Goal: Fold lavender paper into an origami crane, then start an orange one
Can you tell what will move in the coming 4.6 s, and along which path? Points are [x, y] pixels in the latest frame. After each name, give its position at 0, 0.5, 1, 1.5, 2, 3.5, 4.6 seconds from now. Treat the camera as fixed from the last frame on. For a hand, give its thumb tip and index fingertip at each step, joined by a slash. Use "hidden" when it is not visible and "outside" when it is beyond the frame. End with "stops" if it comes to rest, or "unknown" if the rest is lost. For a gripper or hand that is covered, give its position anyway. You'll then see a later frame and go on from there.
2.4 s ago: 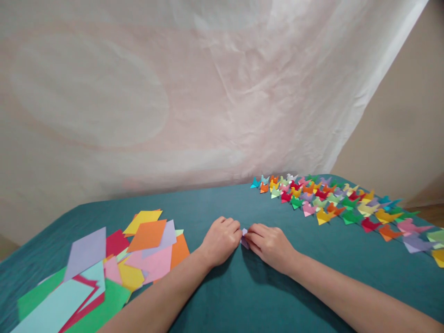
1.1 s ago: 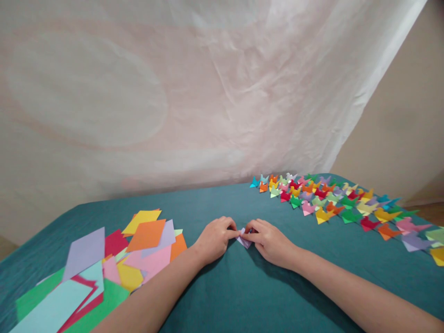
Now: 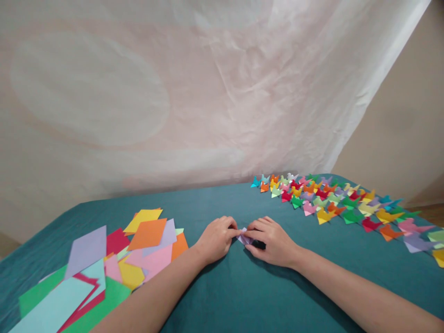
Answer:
left hand: [231, 235]/[245, 235] [241, 236]/[243, 236] [242, 234]/[239, 236] [242, 234]/[239, 236] [242, 234]/[238, 237] [240, 237]/[240, 237] [242, 249]/[247, 242]
right hand: [249, 245]/[244, 239] [247, 235]/[246, 238] [248, 234]/[244, 236] [249, 235]/[246, 236] [249, 234]/[247, 237] stops

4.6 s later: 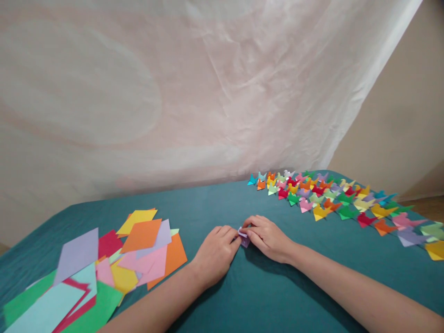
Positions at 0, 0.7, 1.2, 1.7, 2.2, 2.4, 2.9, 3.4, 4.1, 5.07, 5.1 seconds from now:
left hand: [238, 248]/[243, 242] [236, 252]/[244, 244] [235, 258]/[245, 243] [236, 258]/[245, 244] [230, 262]/[248, 251] [228, 266]/[249, 254] [223, 270]/[250, 262] [231, 244]/[242, 240] [238, 249]/[245, 244] [236, 251]/[250, 245] [236, 251]/[250, 246]
right hand: [248, 232]/[242, 237] [248, 235]/[246, 242] [248, 235]/[246, 242] [247, 236]/[248, 244] [247, 237]/[241, 240] [246, 238]/[240, 238] [245, 239]/[238, 238] [244, 239]/[238, 238] [245, 241]/[241, 239] [258, 238]/[243, 241] [258, 238]/[243, 241]

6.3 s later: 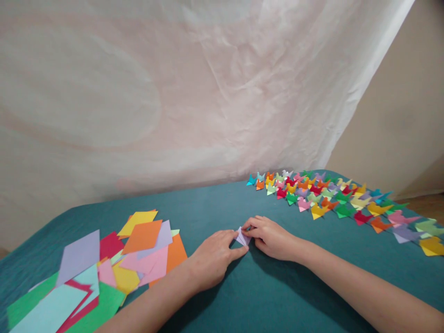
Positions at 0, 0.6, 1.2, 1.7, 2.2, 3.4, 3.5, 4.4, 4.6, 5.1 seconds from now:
left hand: [230, 258]/[249, 251] [225, 243]/[240, 238] [226, 236]/[239, 233] [227, 241]/[241, 230] [223, 243]/[242, 232] [223, 244]/[242, 225] [223, 244]/[243, 226] [232, 249]/[248, 244] [229, 243]/[245, 236] [237, 244]/[242, 226]
right hand: [258, 238]/[242, 240] [251, 239]/[239, 235] [247, 233]/[240, 234] [248, 230]/[244, 235] [256, 237]/[242, 238] [272, 255]/[245, 249] [273, 256]/[245, 251] [248, 235]/[249, 231] [244, 240]/[250, 232] [245, 240]/[247, 233]

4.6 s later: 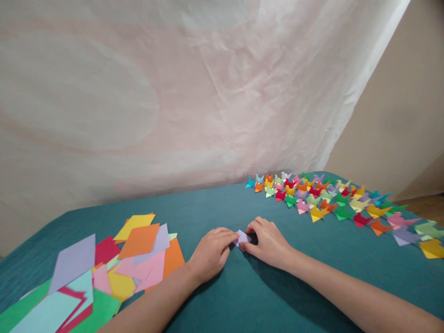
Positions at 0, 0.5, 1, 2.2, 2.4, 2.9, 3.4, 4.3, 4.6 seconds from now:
left hand: [227, 246]/[243, 239] [235, 247]/[240, 229] [232, 237]/[236, 234] [233, 241]/[235, 237] [236, 245]/[241, 235] [235, 245]/[241, 236] [234, 245]/[240, 235] stops
right hand: [243, 244]/[249, 235] [243, 243]/[246, 236] [240, 241]/[240, 238] [244, 238]/[243, 242] [244, 236]/[245, 241] [247, 239]/[245, 242] [254, 238]/[246, 235] [253, 238]/[246, 236] [251, 240]/[245, 239]

